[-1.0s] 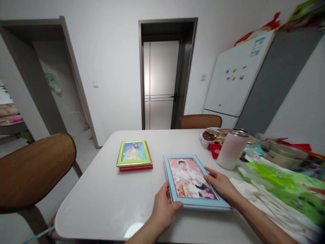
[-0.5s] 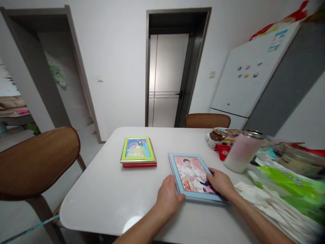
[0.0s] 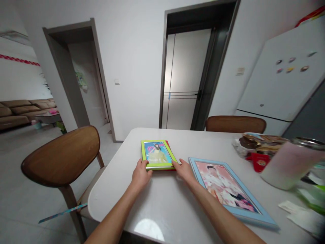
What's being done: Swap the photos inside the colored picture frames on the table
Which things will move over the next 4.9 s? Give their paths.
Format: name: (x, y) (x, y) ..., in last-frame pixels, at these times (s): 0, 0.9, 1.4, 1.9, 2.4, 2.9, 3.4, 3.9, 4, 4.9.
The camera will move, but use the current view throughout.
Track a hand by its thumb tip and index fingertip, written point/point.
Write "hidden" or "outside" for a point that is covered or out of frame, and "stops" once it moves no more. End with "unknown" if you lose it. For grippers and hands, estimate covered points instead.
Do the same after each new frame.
lime green picture frame: (157, 155) (168, 216) (160, 207) (161, 207) (160, 207) (160, 207) (159, 207) (159, 207) (159, 206) (163, 210)
brown backing board of the green frame: hidden (168, 216) (157, 205) (158, 206) (156, 206) (155, 208) (152, 207) (153, 207) (154, 206) (115, 204)
photo of a girl in a yellow dress: (157, 153) hidden hidden hidden hidden hidden hidden hidden hidden (165, 207)
left hand: (150, 172)/(150, 163) (151, 208)/(145, 182) (142, 208)/(139, 184) (141, 208)/(138, 184) (141, 207)/(138, 184) (141, 207)/(137, 185) (141, 207)/(137, 185) (141, 207)/(137, 185) (141, 208)/(137, 185) (110, 193)/(109, 195)
right hand: (173, 161)/(173, 159) outside/(143, 236) (158, 230)/(151, 215) (176, 194)/(171, 195) (155, 178)/(155, 181) (149, 191)/(148, 187) (155, 210)/(147, 206) (162, 225)/(157, 209) (164, 220)/(160, 203) (182, 202)/(181, 187)

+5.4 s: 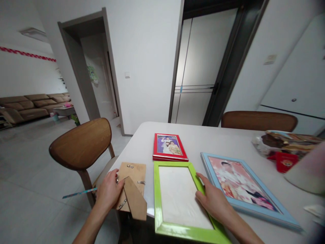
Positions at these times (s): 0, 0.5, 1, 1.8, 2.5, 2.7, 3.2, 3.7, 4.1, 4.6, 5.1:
brown backing board of the green frame: (130, 188) (125, 185) (125, 185) (125, 185) (125, 185) (125, 185) (125, 185) (125, 185) (126, 186) (140, 185) (179, 187)
photo of a girl in a yellow dress: (181, 196) (181, 189) (146, 184) (149, 188) (164, 180) (180, 191) (181, 193) (178, 194) (179, 191) (179, 191) hidden
left hand: (124, 179)/(122, 170) (206, 232)/(199, 193) (139, 196)/(134, 177) (144, 210)/(144, 189) (157, 184)/(160, 174) (165, 192)/(157, 176) (172, 225)/(173, 199) (175, 231)/(178, 204) (124, 213)/(132, 188) (136, 207)/(138, 186) (179, 219)/(177, 197)
right hand: (200, 190)/(197, 173) (196, 180)/(198, 168) (198, 187)/(199, 174) (177, 186)/(176, 175) (178, 176)/(175, 168) (193, 181)/(188, 169) (191, 177)/(180, 171) (186, 178)/(186, 167) (156, 192)/(154, 180) (158, 211)/(150, 188) (201, 220)/(191, 201)

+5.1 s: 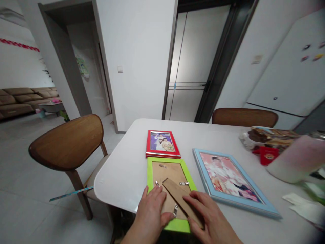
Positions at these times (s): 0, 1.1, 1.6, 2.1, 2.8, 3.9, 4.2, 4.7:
lime green picture frame: (171, 189) (172, 191) (170, 190) (170, 191) (169, 190) (224, 187) (239, 171) (234, 176)
photo of a girl in a yellow dress: hidden hidden hidden hidden hidden (229, 184) (238, 170) (234, 174)
left hand: (171, 217)/(169, 195) (173, 241)/(167, 212) (175, 239)/(167, 218) (170, 241)/(164, 220) (169, 238)/(164, 219) (216, 220)/(187, 180) (221, 192)/(210, 165) (211, 190)/(202, 171)
right hand: (192, 217)/(183, 198) (184, 185)/(178, 183) (157, 194)/(156, 192) (163, 164)/(163, 166) (180, 220)/(167, 222) unknown

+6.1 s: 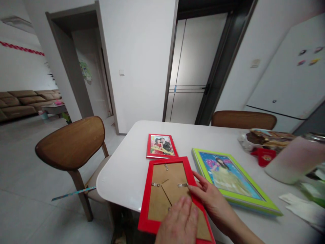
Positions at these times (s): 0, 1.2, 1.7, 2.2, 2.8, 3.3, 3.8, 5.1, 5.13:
red picture frame with purple wedding photo: (173, 198) (168, 194) (169, 196) (167, 193) (169, 195) (170, 196) (176, 194) (170, 191) (170, 191)
brown backing board of the red frame: (172, 192) (170, 190) (168, 196) (167, 188) (167, 187) (128, 181) (125, 184) (116, 179) (116, 179)
purple wedding photo with cream back: hidden hidden hidden hidden hidden (170, 195) (175, 192) (144, 185) (145, 185)
left hand: (194, 240)/(199, 208) (158, 211)/(165, 206) (157, 210)/(163, 206) (156, 207)/(163, 204) (154, 203)/(153, 181) (120, 176)/(118, 167) (135, 188)/(134, 172) (130, 201)/(131, 185) (131, 202)/(133, 185)
right hand: (189, 182)/(189, 168) (155, 183)/(154, 187) (163, 170)/(161, 168) (170, 218)/(165, 217) (174, 199)/(168, 185) (187, 190)/(186, 177) (192, 186)/(192, 170) (178, 186)/(176, 174) (174, 185)/(173, 173)

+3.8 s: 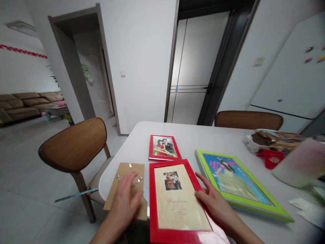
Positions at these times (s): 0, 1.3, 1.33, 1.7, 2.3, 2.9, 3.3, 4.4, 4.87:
red picture frame with purple wedding photo: (180, 199) (175, 196) (175, 196) (175, 196) (175, 196) (175, 196) (175, 196) (175, 196) (175, 193)
brown backing board of the red frame: (128, 188) (119, 184) (119, 184) (119, 184) (119, 184) (119, 184) (128, 188) (175, 190) (175, 190)
purple wedding photo with cream back: (179, 197) (147, 189) (148, 189) (146, 184) (181, 192) (175, 194) (177, 194) hidden hidden
left hand: (138, 192)/(137, 175) (133, 205)/(134, 189) (134, 207)/(136, 189) (149, 208)/(156, 183) (157, 195)/(152, 178) (162, 223)/(163, 197) (112, 210)/(118, 188) (173, 224)/(170, 199) (178, 240)/(171, 207)
right hand: (196, 190)/(196, 173) (182, 190)/(180, 177) (178, 189)/(177, 176) (155, 177)/(151, 169) (189, 182)/(182, 170) (186, 178)/(184, 176) (134, 209)/(135, 189) (192, 211)/(184, 196) (187, 189)/(185, 190)

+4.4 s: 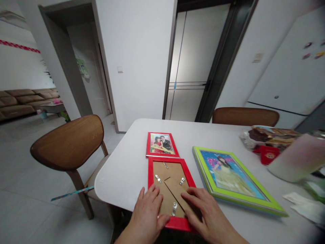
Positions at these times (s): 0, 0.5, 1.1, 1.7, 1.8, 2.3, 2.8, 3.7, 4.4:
red picture frame with purple wedding photo: (171, 189) (172, 191) (171, 188) (171, 191) (170, 191) (170, 192) (171, 192) (237, 166) (232, 172)
purple wedding photo with cream back: hidden hidden hidden hidden hidden hidden hidden (237, 164) (232, 171)
left hand: (169, 221)/(166, 196) (174, 237)/(167, 204) (172, 237)/(166, 213) (169, 238)/(164, 211) (169, 238)/(164, 213) (169, 238)/(163, 212) (170, 233)/(166, 209) (226, 188)/(214, 163) (175, 171)/(171, 157)
right hand: (189, 207)/(181, 193) (183, 186)/(181, 186) (182, 221)/(170, 214) (161, 184)/(156, 183) (159, 186)/(155, 186) (165, 163)/(165, 166) (182, 161)/(178, 160) (255, 166)/(249, 156) (196, 181)/(187, 168)

